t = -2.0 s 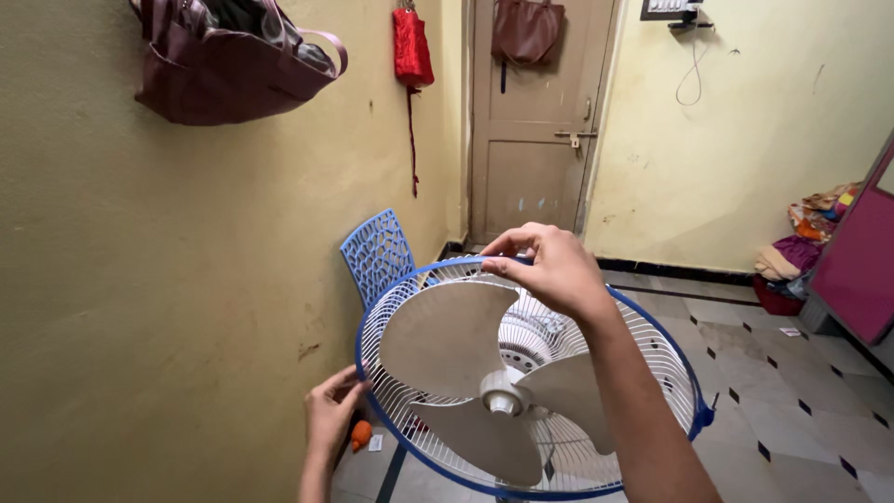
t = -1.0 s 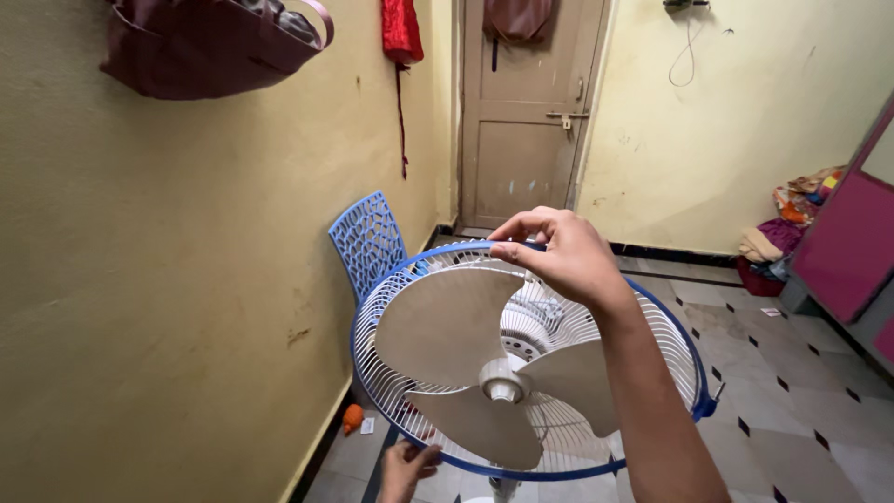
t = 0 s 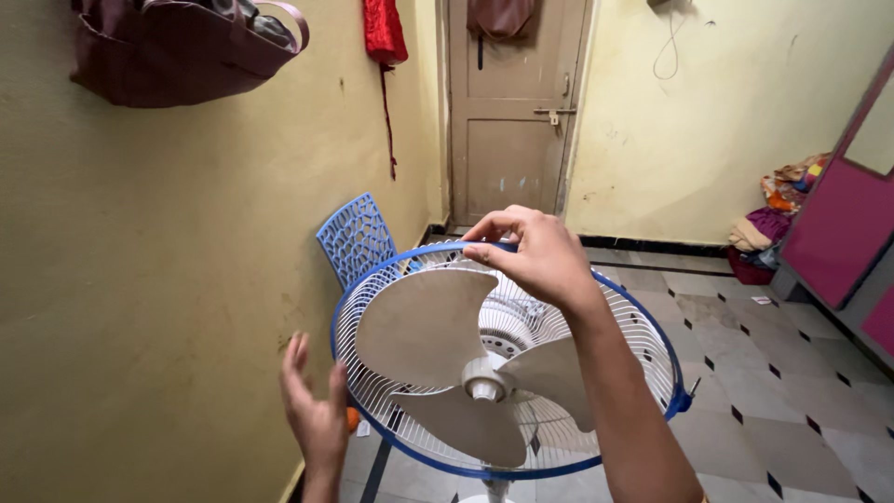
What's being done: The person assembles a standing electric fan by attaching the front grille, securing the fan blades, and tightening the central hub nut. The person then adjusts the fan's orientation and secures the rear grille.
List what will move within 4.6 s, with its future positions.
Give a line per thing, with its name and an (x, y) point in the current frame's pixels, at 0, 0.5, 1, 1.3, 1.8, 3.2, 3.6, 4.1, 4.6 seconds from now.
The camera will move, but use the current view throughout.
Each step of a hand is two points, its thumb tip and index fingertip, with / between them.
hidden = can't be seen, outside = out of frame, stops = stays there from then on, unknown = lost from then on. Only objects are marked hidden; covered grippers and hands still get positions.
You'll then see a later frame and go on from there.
blue plastic grille ring: (464, 246) (492, 242) (492, 245) (492, 245) (489, 249) (493, 253) stops
left hand: (342, 365)/(296, 342) (462, 236)/(470, 233) (454, 239)/(455, 236) (443, 241)/(445, 238) (446, 241)/(448, 241) (434, 243)/(435, 242) (432, 243)/(431, 243) (426, 240)/(426, 242) (423, 236)/(423, 242)
right hand: (465, 255)/(475, 239) (474, 248)/(481, 240) (615, 297)/(622, 270) (604, 441)/(622, 425) (525, 477)/(521, 471) (659, 416)/(635, 413) (671, 377)/(654, 376) (665, 367)/(649, 356) (636, 322)/(647, 315)

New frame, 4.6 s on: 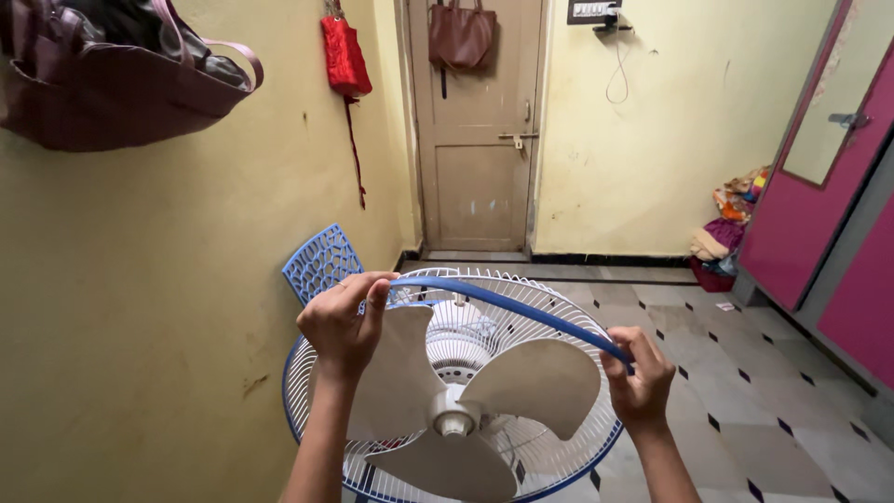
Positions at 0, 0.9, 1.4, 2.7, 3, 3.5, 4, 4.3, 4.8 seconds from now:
blue plastic grille ring: (464, 288) (469, 279) (471, 273) (450, 265) (424, 273) (422, 277) (426, 279) (423, 280) (428, 274)
left hand: (387, 274)/(388, 279) (392, 268)/(389, 271) (391, 265)/(387, 269) (389, 260)/(401, 261) (366, 281)/(376, 269) (374, 307)/(367, 293) (373, 310)/(364, 291) (330, 334)/(326, 320) (331, 333)/(323, 327)
right hand: (602, 345)/(612, 337) (604, 315)/(592, 304) (583, 290)/(572, 289) (531, 265)/(524, 253) (438, 274)/(435, 265) (448, 280)/(447, 271) (449, 282)/(451, 275) (443, 287)/(447, 278) (450, 285)/(448, 270)

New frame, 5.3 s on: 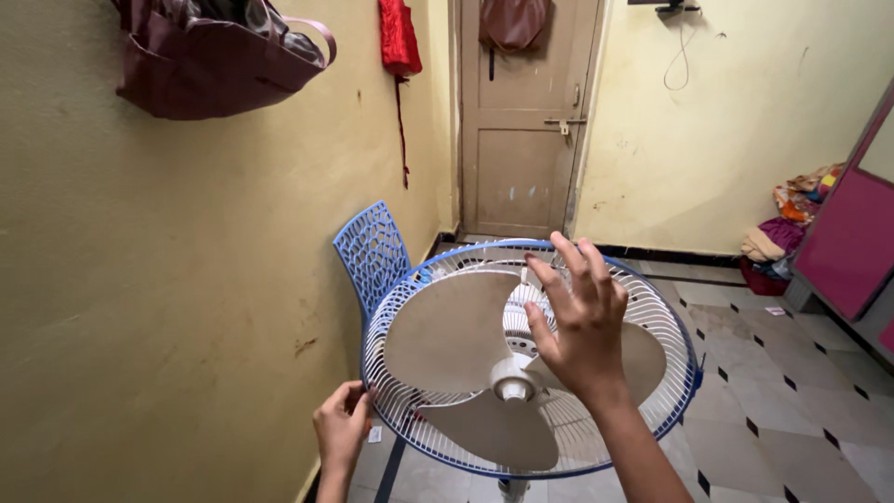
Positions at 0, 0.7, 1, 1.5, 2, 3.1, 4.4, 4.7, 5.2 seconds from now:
blue plastic grille ring: (508, 242) (531, 238) (531, 238) (531, 238) (531, 238) (516, 240) (531, 245) stops
left hand: (370, 390)/(367, 386) (521, 400)/(510, 360) (514, 393)/(528, 370) (511, 398)/(513, 382) (510, 400)/(504, 384) (520, 370)/(479, 333) (495, 359)/(476, 374) (513, 367)/(479, 376) (512, 357)/(484, 366)
right hand: (530, 305)/(533, 260) (584, 373)/(612, 329) (579, 424)/(586, 415) (583, 421)/(588, 410) (585, 421)/(585, 391) (533, 268)/(555, 241) (487, 394)/(525, 382) (497, 403)/(537, 387) (499, 405)/(528, 394)

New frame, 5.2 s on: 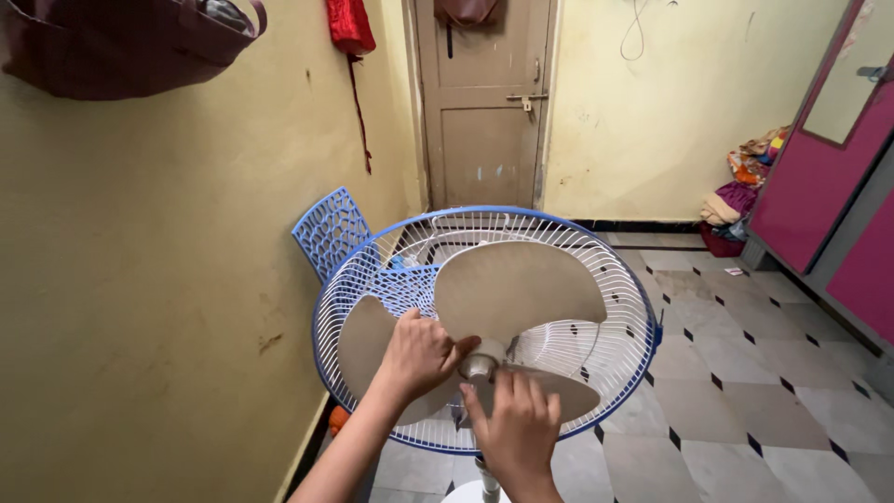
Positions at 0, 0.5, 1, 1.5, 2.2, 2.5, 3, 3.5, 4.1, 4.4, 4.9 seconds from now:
white pedestal fan with wire grille: (483, 331) (488, 336) (497, 339) (491, 349) (380, 375) (389, 365) (451, 374) (464, 374) (467, 372) (419, 374) (399, 340)
blue plastic grille ring: (482, 210) (482, 210) (482, 210) (484, 232) (377, 243) (376, 230) (419, 248) (424, 229) (433, 243) (408, 238) (369, 211)
three-blade fan propeller: (481, 362) (485, 363) (488, 360) (486, 361) (411, 388) (412, 379) (438, 389) (446, 389) (427, 380) stops
left hand: (476, 339)/(448, 351) (480, 343)/(455, 359) (460, 359)/(457, 378) (462, 364)/(456, 369) (395, 384)/(369, 395) (410, 357)/(377, 370) (458, 385)/(420, 376) (357, 362)/(348, 355) (309, 418)/(321, 415) (277, 425)/(290, 421) (265, 432)/(271, 429)
right hand: (466, 389)/(495, 376) (479, 373)/(466, 390) (488, 383)/(474, 402) (667, 369)/(629, 360) (558, 328)/(523, 346) (573, 346)/(533, 360) (613, 392)/(574, 399) (576, 375)/(551, 377) (486, 375)/(498, 351) (458, 381)/(474, 344) (383, 396)/(385, 338)

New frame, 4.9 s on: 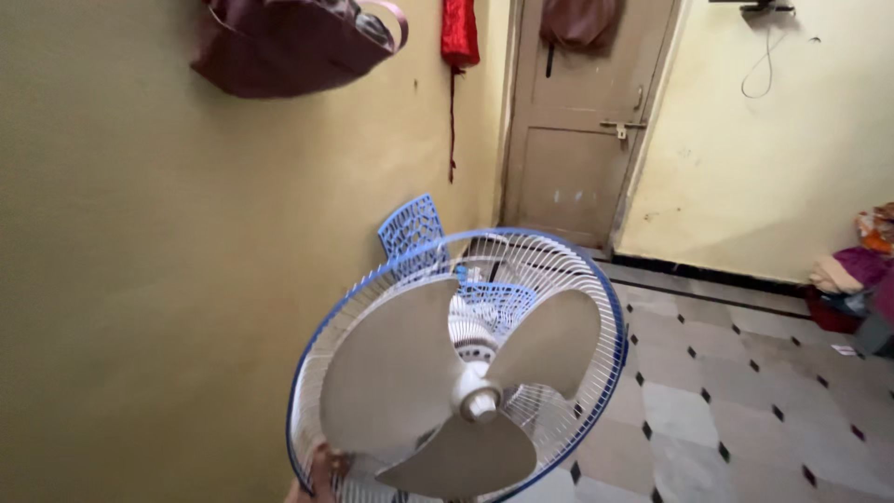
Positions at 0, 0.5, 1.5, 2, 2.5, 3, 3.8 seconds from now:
white pedestal fan with wire grille: (464, 366) (457, 375) (465, 393) (451, 397) (463, 389) (463, 389) (450, 394)
blue plastic grille ring: (458, 236) (456, 238) (432, 254) (402, 283) (414, 274) (422, 272) (434, 274)
three-blade fan propeller: (476, 394) (463, 406) (463, 432) (463, 432) (469, 423) (450, 421) (451, 433)
left hand: (323, 429)/(328, 425) (306, 431)/(297, 415) (407, 302)/(360, 277) (357, 327)/(300, 305) (449, 398)/(440, 352) (437, 451)/(396, 407) (428, 382)/(404, 333)
right hand: (447, 428)/(457, 368) (435, 359)/(444, 299) (429, 285)/(460, 239) (428, 299)/(447, 282) (456, 290)/(467, 265) (460, 290)/(473, 269) (456, 293)/(471, 272)

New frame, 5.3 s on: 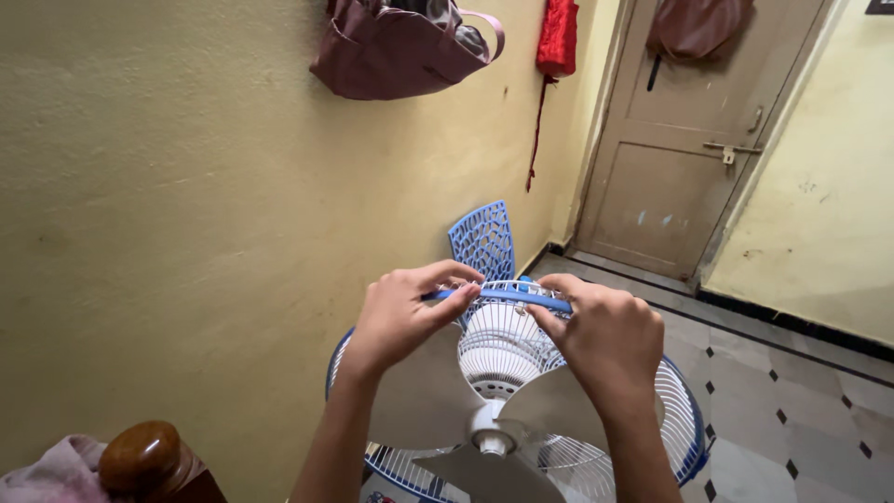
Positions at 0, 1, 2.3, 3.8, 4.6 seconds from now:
blue plastic grille ring: (506, 295) (500, 288) (531, 264) (519, 276) (522, 261)
three-blade fan propeller: (493, 430) (493, 430) (493, 430) (493, 430) (501, 414)
left hand: (482, 292)/(478, 276) (505, 296)/(453, 286) (444, 275)/(439, 266) (496, 464)/(478, 435) (484, 438)/(480, 421)
right hand: (527, 308)/(546, 286) (507, 300)/(556, 292) (640, 343)/(674, 295) (574, 296)/(572, 277) (501, 448)/(514, 427)

